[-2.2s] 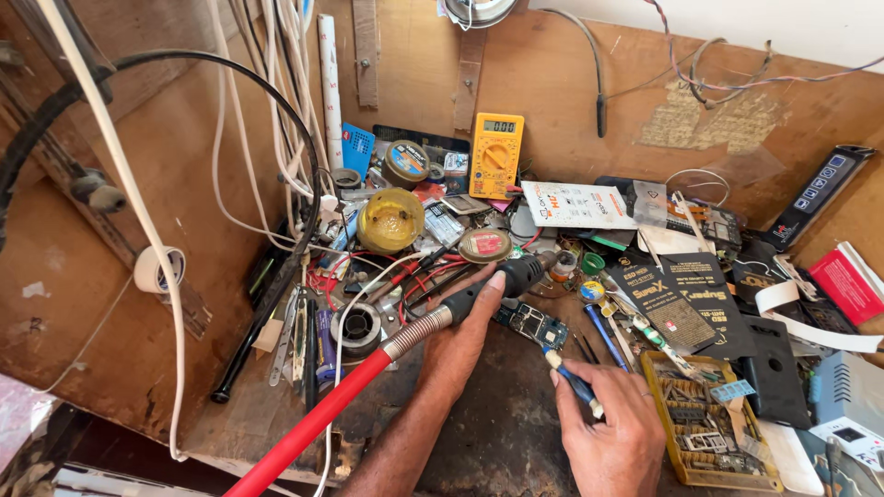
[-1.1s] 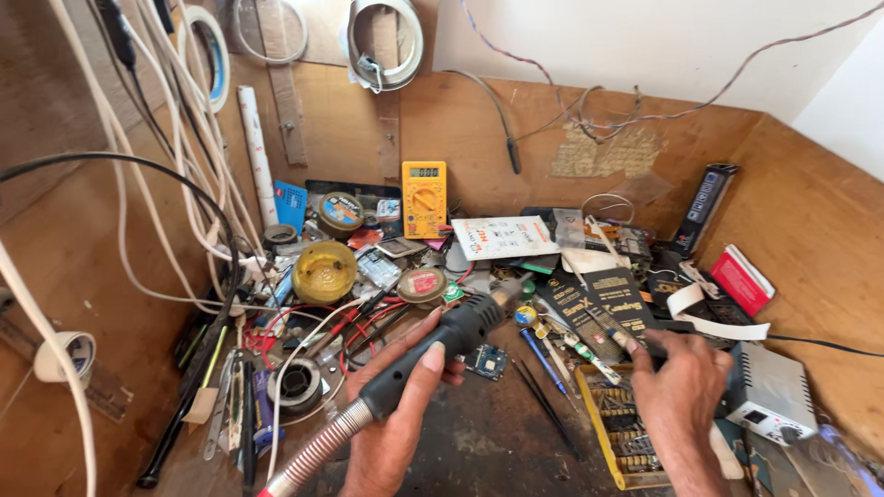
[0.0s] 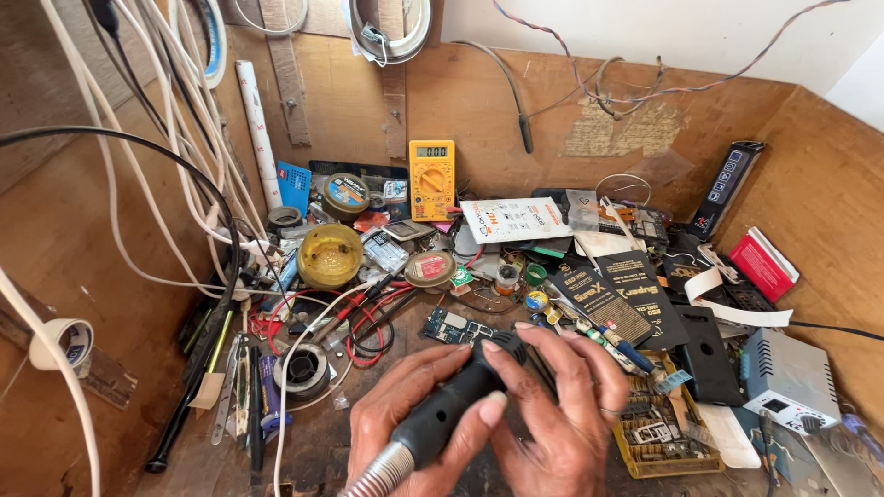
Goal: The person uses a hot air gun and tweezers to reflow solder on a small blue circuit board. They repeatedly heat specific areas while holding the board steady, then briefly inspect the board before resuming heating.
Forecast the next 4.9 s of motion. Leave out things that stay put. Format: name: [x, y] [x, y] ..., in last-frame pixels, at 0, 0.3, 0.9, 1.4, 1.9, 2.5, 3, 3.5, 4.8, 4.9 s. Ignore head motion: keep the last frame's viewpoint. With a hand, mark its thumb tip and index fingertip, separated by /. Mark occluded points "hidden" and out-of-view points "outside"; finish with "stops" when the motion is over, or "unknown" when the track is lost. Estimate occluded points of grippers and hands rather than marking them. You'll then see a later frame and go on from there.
hot air gun with red hose: [456, 398] [436, 413] [365, 347] [383, 313] [397, 304] [393, 305] [396, 306] [407, 291] [443, 274] [443, 273]
black tweezers: [541, 370] [548, 375] [553, 380] [590, 383] [578, 360] [521, 318] [518, 323] [560, 345] [535, 345] [535, 347]
small blue circuit board: [460, 330] [460, 330] [460, 330] [460, 330] [460, 330] [460, 330] [479, 332] [484, 339] stops
left hand: [494, 406]/[466, 352] [486, 373]/[476, 319] [398, 286]/[412, 284] [420, 258]/[429, 263] [432, 253]/[443, 263] [426, 255]/[439, 264] [426, 258]/[439, 266] [441, 239]/[455, 260] [478, 222]/[463, 267] [480, 221]/[465, 268]
right hand: [484, 396]/[490, 347] [494, 399]/[505, 348] [575, 411]/[597, 407] [604, 383]/[614, 374] [590, 352]/[596, 342] [516, 340]/[528, 327] [499, 359]/[533, 346] [570, 311]/[551, 318] [514, 347]/[518, 337] [513, 347]/[518, 337]

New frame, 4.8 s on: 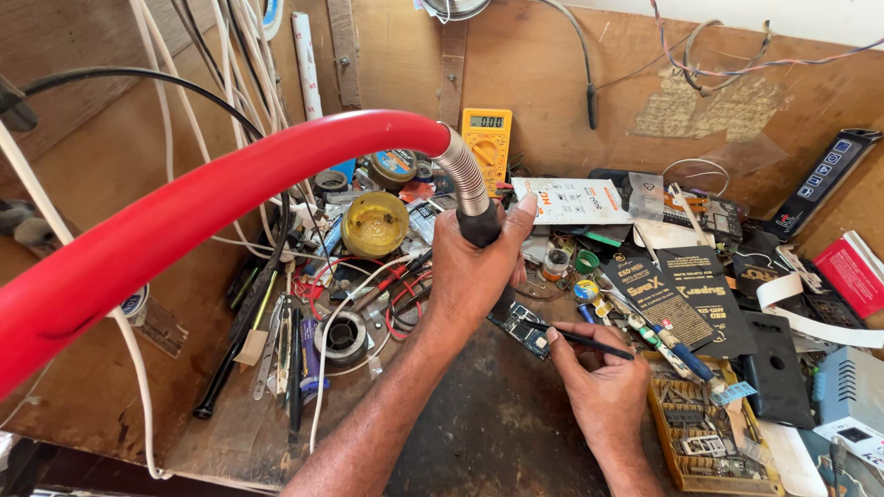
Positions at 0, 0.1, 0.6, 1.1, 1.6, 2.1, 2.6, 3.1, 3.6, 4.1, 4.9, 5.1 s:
left hand: [531, 203]/[510, 250] [533, 202]/[511, 250] [536, 200]/[516, 246] [537, 197]/[518, 245] [540, 200]/[522, 248] [543, 197]/[522, 246] [545, 189]/[529, 240] [535, 187]/[522, 241] [532, 185]/[521, 240] [538, 187]/[523, 238] [534, 187]/[518, 244] [535, 187]/[516, 243]

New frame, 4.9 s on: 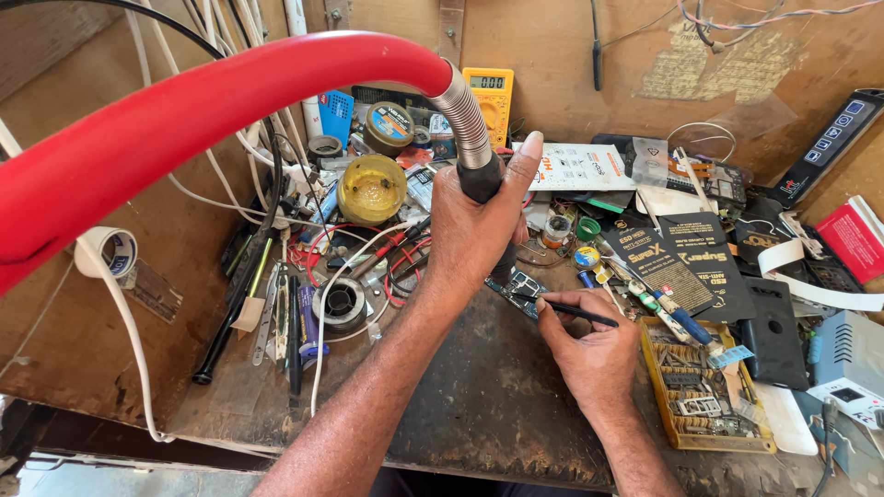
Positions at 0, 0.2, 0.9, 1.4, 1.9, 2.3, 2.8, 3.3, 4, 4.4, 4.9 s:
hot air gun with red hose: [488, 211] [487, 212] [491, 215] [493, 217] [490, 216] [477, 207] [458, 206] [425, 197] [348, 238] [343, 242] [353, 245]
black tweezers: [569, 309] [569, 310] [569, 310] [569, 310] [588, 305] [638, 280] [556, 290] [635, 286] [464, 243] [450, 244] [485, 247]
left hand: [536, 149]/[518, 209] [537, 150]/[517, 209] [542, 154]/[528, 206] [544, 156]/[526, 216] [539, 152]/[525, 204] [530, 141]/[515, 200] [508, 138]/[493, 198] [475, 124]/[462, 185] [397, 164]/[376, 228] [387, 168]/[366, 229] [398, 175]/[379, 236]
right hand: [541, 308]/[547, 297] [541, 308]/[547, 297] [542, 309]/[546, 297] [541, 310]/[546, 297] [558, 302]/[562, 291] [608, 280]/[598, 275] [531, 317]/[550, 284] [612, 297]/[615, 282] [465, 260]/[453, 240] [466, 253]/[440, 234] [484, 259]/[471, 244]

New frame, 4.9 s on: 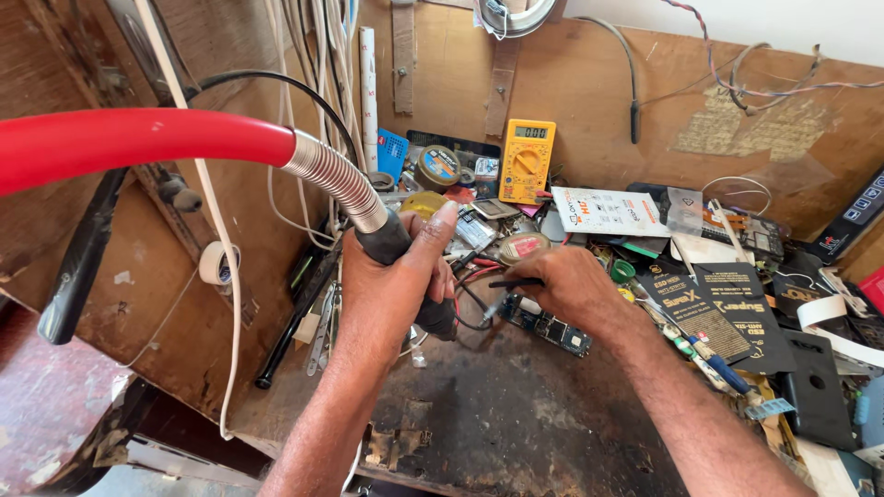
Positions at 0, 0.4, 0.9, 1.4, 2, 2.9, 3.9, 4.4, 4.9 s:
hot air gun with red hose: [406, 271] [409, 272] [410, 274] [401, 265] [407, 254] [429, 253] [448, 256] [452, 255] [509, 239]
black tweezers: [519, 283] [532, 288] [567, 242] [537, 288] [506, 326] [572, 317] [581, 322] [602, 301] [621, 321]
thin dark metal file: [499, 306] [503, 313] [529, 247] [508, 310] [516, 306] [530, 299] [530, 299] [530, 299] hidden
left hand: [451, 211]/[431, 263] [454, 213]/[433, 264] [457, 213]/[435, 263] [444, 201]/[426, 254] [455, 188]/[437, 245] [479, 189]/[457, 242] [494, 200]/[478, 238] [495, 198]/[476, 239] [560, 186]/[537, 230]
right hand: [518, 295]/[505, 279] [528, 299]/[517, 282] [540, 254]/[530, 243] [532, 303]/[523, 285] [492, 340]/[495, 317] [551, 351]/[576, 313] [546, 355]/[583, 331] [573, 311]/[590, 308] [641, 294]/[613, 307]

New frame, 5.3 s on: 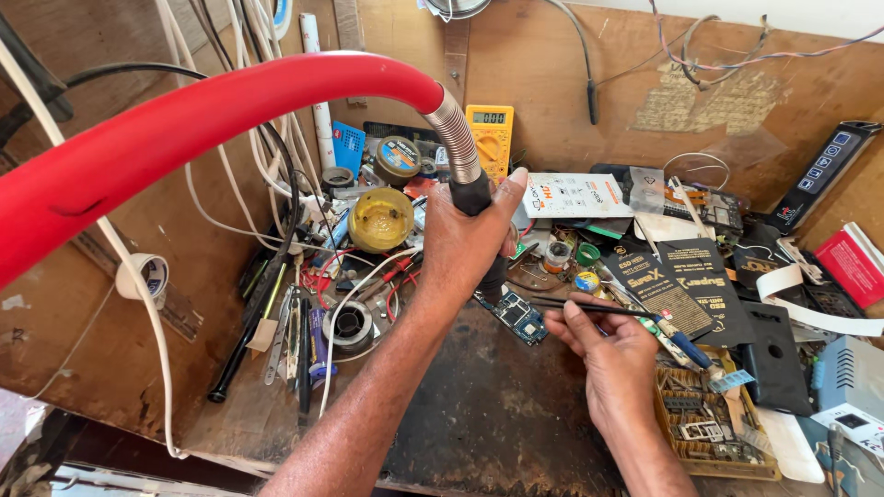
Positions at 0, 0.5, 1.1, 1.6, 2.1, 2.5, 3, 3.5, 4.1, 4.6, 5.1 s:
black tweezers: [591, 306] [653, 299] [575, 317] [565, 325] [561, 327] stops
left hand: [525, 175]/[510, 218] [528, 175]/[516, 214] [528, 174]/[524, 211] [534, 180]/[527, 212] [536, 180]/[525, 216] [534, 179]/[525, 215] stops
right hand: [575, 307]/[574, 297] [623, 287]/[627, 274] [548, 316]/[549, 306] [539, 323]/[542, 313] [535, 327]/[541, 314] stops

